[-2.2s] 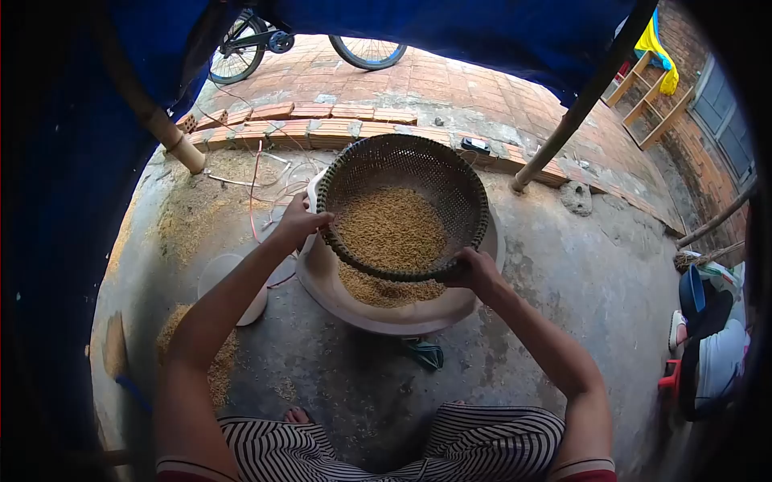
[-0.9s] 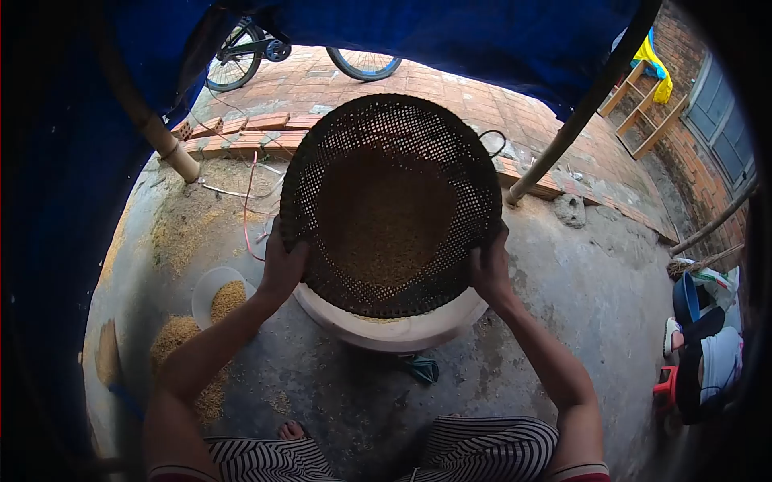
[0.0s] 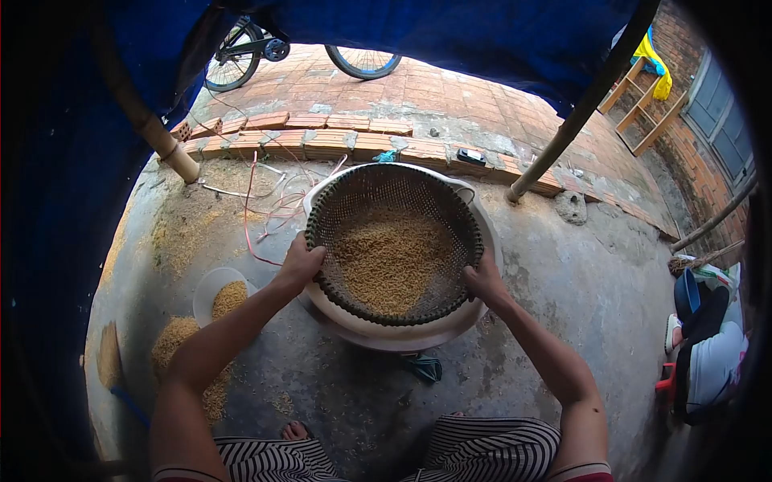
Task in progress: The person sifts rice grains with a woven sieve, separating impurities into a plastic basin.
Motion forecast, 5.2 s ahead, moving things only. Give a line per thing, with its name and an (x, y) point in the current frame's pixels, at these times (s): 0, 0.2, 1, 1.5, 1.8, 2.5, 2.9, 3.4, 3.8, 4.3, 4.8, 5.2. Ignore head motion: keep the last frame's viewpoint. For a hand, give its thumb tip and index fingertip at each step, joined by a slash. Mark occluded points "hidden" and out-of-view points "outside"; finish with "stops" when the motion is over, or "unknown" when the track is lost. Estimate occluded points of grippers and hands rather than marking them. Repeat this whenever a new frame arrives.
round woven bamboo sieve: (394, 243) (397, 212) (393, 247) (390, 244) (399, 212) (393, 242) (399, 213) (401, 199) (394, 224) (393, 239) stops
left hand: (321, 249)/(321, 237) (314, 244)/(308, 220) (319, 251)/(316, 238) (316, 252)/(313, 237) (317, 238)/(311, 210) (322, 243)/(319, 229) (318, 229)/(308, 202) (314, 225)/(306, 200) (315, 244)/(311, 221) (316, 251)/(310, 232) stops
right hand: (468, 271)/(475, 251) (479, 251)/(492, 230) (468, 267)/(472, 253) (466, 265)/(471, 246) (477, 248)/(494, 227) (466, 267)/(470, 251) (477, 248)/(488, 227) (479, 244)/(491, 222) (472, 257)/(480, 234) (469, 267)/(477, 246) (470, 266)/(476, 247) (468, 260)/(475, 238)

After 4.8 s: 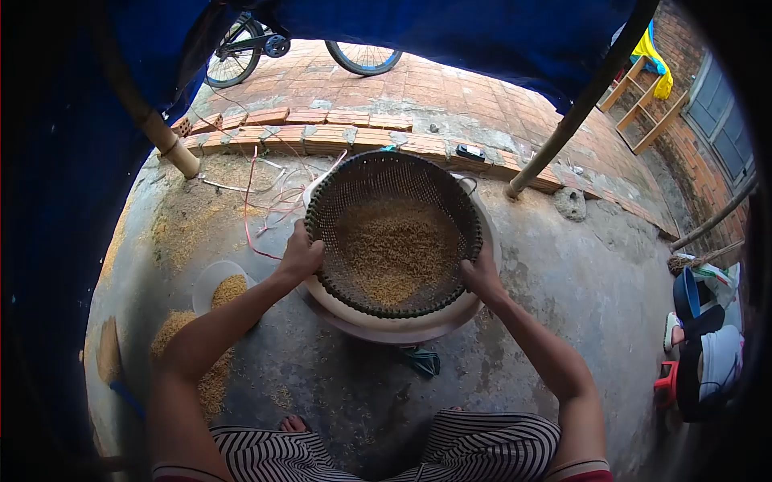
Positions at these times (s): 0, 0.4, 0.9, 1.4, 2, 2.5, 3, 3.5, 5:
round woven bamboo sieve: (393, 234) (394, 230) (394, 228) (394, 218) (394, 223) (396, 219) (398, 212) (398, 201) (397, 205)
left hand: (317, 240)/(311, 224) (317, 241)/(312, 224) (319, 234)/(312, 219) (314, 232)/(307, 210) (316, 234)/(311, 215) (318, 238)/(311, 215) (315, 236)/(306, 211) stops
right hand: (468, 259)/(475, 241) (466, 253)/(474, 231) (471, 250)/(478, 228) (473, 245)/(481, 220) (470, 248)/(478, 223) (470, 251)/(484, 227) unknown

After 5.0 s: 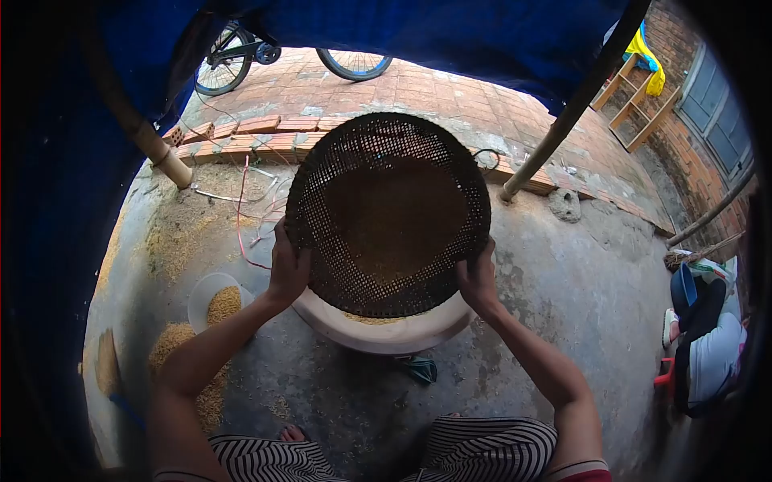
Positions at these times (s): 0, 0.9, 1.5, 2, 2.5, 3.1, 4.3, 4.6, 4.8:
round woven bamboo sieve: (388, 216) (387, 241) (386, 242) (386, 252) (384, 251) (385, 255) (385, 255) (384, 269) (383, 268)
left hand: (304, 243)/(297, 219) (309, 248)/(301, 236) (309, 259)/(301, 248) (309, 261)/(302, 250) (306, 259)/(299, 246) (310, 264)/(305, 253) (319, 262)/(305, 253) (329, 281)/(317, 274) (328, 281)/(318, 272)
right hand: (461, 257)/(473, 234) (464, 267)/(469, 243) (460, 267)/(471, 244) (459, 273)/(468, 255) (456, 273)/(464, 257) (460, 271)/(464, 258) (451, 273)/(454, 253) (413, 272)/(408, 248) (400, 275)/(399, 258)

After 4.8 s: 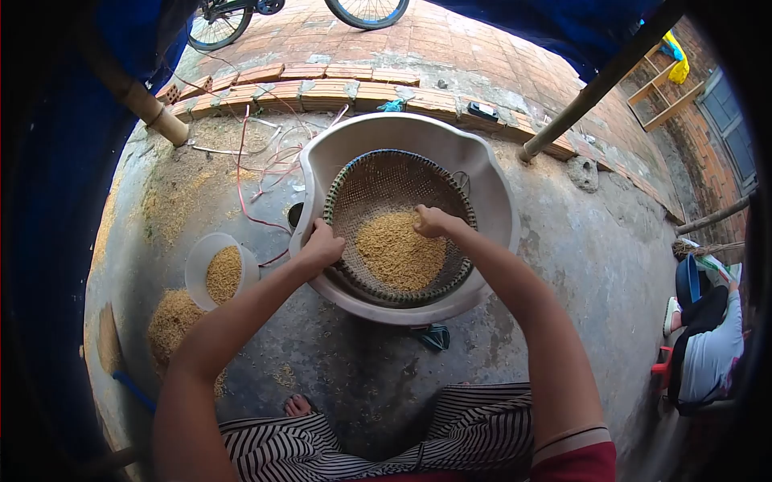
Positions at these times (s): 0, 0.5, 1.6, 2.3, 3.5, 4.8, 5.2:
right hand: (416, 233)/(415, 214) (420, 238)/(416, 217) (421, 224)/(417, 208) (419, 250)/(424, 232) (379, 273)/(368, 264) (439, 228)/(443, 215) (454, 250)/(463, 251)

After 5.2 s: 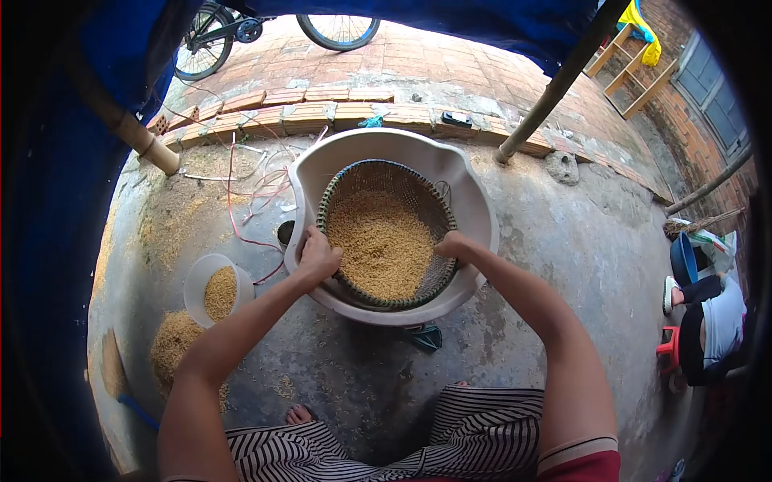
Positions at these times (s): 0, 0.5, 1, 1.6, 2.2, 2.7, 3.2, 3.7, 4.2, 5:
round woven bamboo sieve: (387, 234) (368, 207) (366, 211) (377, 208) (351, 189) (371, 205) (362, 215) (352, 187) (374, 207) (376, 212)
left hand: (335, 247)/(317, 235) (308, 212)/(292, 183) (302, 204)/(301, 179) (316, 216)/(299, 182) (291, 194)/(288, 163) (310, 217)/(293, 184) (298, 213)/(288, 181) (286, 203)/(278, 171) (311, 215)/(296, 181) (311, 218)/(297, 183)
right hand: (436, 252)/(446, 252) (431, 226)/(435, 228) (433, 243)/(432, 244) (432, 240)/(429, 238) (428, 233)/(425, 230) (430, 239)/(426, 238) (420, 248)/(418, 247) (431, 228)/(429, 222) (430, 237)/(427, 230) (429, 240)/(431, 239)

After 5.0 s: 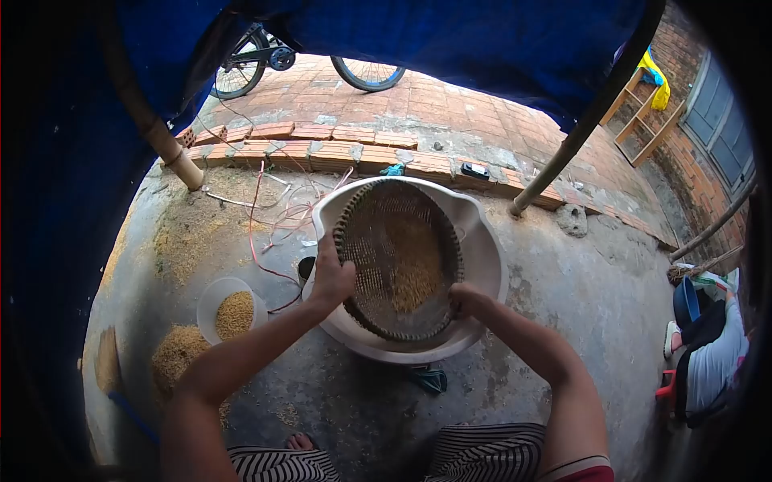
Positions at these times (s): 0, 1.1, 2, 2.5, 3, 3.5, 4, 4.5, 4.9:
round woven bamboo sieve: (398, 259) (395, 248) (387, 262) (376, 232) (391, 248) (388, 255) (379, 238) (399, 261) (398, 260)
left hand: (339, 260)/(328, 225) (332, 250)/(324, 216) (326, 253)/(320, 220) (315, 232)/(313, 203) (321, 250)/(313, 222) (333, 248)/(326, 216) (325, 246)/(316, 214) (338, 257)/(328, 223) (338, 253)/(330, 219)
right hand: (443, 288)/(445, 288) (447, 283)/(443, 282) (441, 303)/(441, 304) (447, 269)/(441, 272) (443, 283)/(445, 284) (443, 287)/(442, 292) (444, 279)/(442, 281) (446, 291)/(447, 292) (440, 287)/(443, 292)

